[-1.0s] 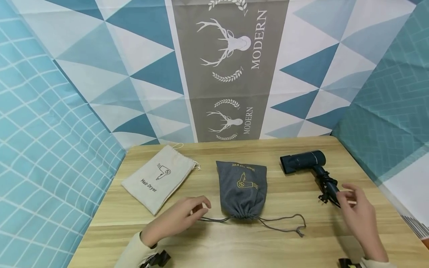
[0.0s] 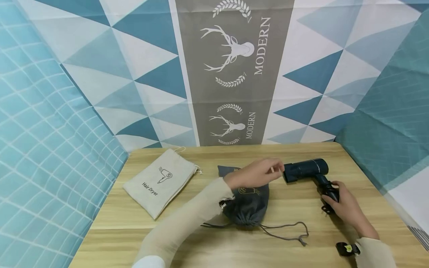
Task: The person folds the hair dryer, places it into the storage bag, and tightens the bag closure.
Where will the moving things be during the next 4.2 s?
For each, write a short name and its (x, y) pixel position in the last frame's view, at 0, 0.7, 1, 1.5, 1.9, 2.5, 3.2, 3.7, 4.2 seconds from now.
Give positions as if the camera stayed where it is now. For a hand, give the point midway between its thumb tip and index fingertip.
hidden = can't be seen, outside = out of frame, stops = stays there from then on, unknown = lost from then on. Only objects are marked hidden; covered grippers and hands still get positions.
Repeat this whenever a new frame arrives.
dark teal folding hair dryer: (316, 171) (315, 173) (314, 173) (308, 175) (306, 170) (283, 167) (265, 165) (244, 183) (243, 183)
left hand: (281, 175) (288, 162) (297, 166) (297, 173) (297, 161) (281, 154) (259, 152) (246, 160) (243, 160)
right hand: (328, 189) (327, 190) (325, 191) (322, 191) (321, 185) (298, 178) (282, 176) (262, 187) (260, 188)

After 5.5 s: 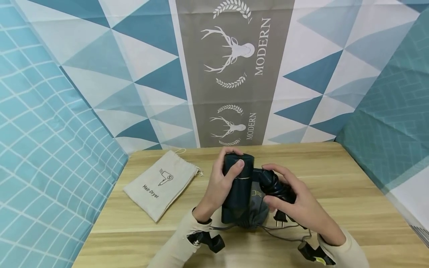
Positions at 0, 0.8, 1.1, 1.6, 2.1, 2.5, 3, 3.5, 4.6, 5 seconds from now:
dark teal folding hair dryer: (247, 185) (248, 196) (249, 200) (245, 200) (245, 200) (247, 201) (250, 202) (237, 196) (227, 186) (229, 186)
left hand: (240, 158) (245, 173) (247, 176) (240, 177) (237, 177) (236, 176) (238, 177) (222, 168) (204, 162) (204, 160)
right hand: (265, 183) (265, 196) (263, 200) (262, 201) (261, 201) (261, 199) (264, 193) (262, 187) (245, 200) (252, 190)

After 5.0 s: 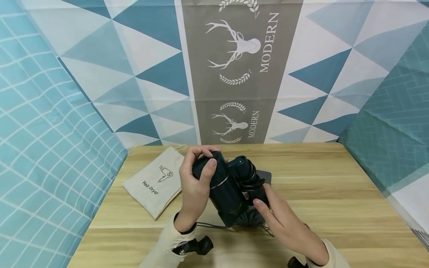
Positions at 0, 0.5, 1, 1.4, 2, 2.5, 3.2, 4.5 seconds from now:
dark teal folding hair dryer: (232, 186) (232, 188) (242, 201) (242, 200) (248, 199) (253, 196) (249, 199) (238, 218)
beige drawstring storage bag: (160, 180) (160, 180) (161, 178) (169, 179) (173, 177) (214, 176) (213, 178) (211, 183)
left hand: (208, 159) (199, 155) (195, 179) (193, 190) (190, 180) (214, 185) (218, 182) (222, 188)
right hand: (255, 191) (255, 192) (262, 207) (262, 209) (267, 207) (271, 204) (266, 207) (255, 215)

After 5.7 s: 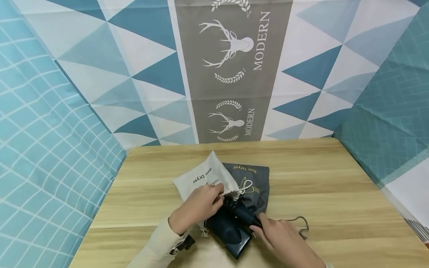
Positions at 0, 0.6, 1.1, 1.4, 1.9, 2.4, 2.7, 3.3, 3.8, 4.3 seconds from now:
dark teal folding hair dryer: (230, 220) (223, 219) (222, 207) (221, 213) (220, 219) (217, 223) (216, 217) (204, 230) (194, 225) (194, 214)
beige drawstring storage bag: (204, 184) (200, 189) (190, 197) (187, 201) (187, 196) (186, 202) stops
left hand: (217, 199) (212, 195) (204, 195) (202, 193) (206, 197) (209, 198) (208, 201) (207, 205) (202, 205) (195, 199)
right hand: (252, 229) (242, 219) (241, 204) (236, 211) (236, 225) (231, 221) (230, 211) (216, 238) (208, 225) (202, 214)

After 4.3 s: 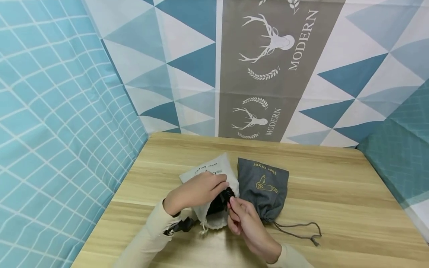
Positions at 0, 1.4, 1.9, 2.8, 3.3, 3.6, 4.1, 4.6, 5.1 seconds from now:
left hand: (220, 190) (221, 193) (217, 194) (224, 220) (208, 208) (187, 223) (191, 225) (185, 206) (189, 215)
right hand: (225, 205) (214, 199) (211, 200) (228, 212) (233, 203) (235, 214) (239, 227) (248, 218) (251, 215)

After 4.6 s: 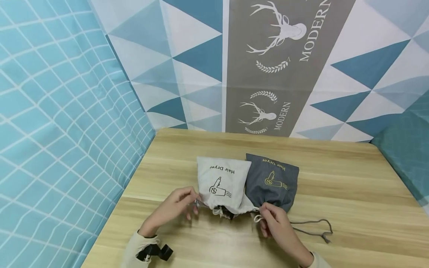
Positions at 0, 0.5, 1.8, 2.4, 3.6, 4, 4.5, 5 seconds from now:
beige drawstring storage bag: (223, 186) (223, 188) (225, 184) (227, 179) (230, 180) (231, 169) (233, 174) hidden
left hand: (193, 203) (198, 212) (190, 208) (174, 194) (183, 188) (174, 183) (158, 183) unknown
right hand: (258, 216) (260, 213) (263, 207) (276, 194) (285, 190) (294, 184) (305, 187) unknown

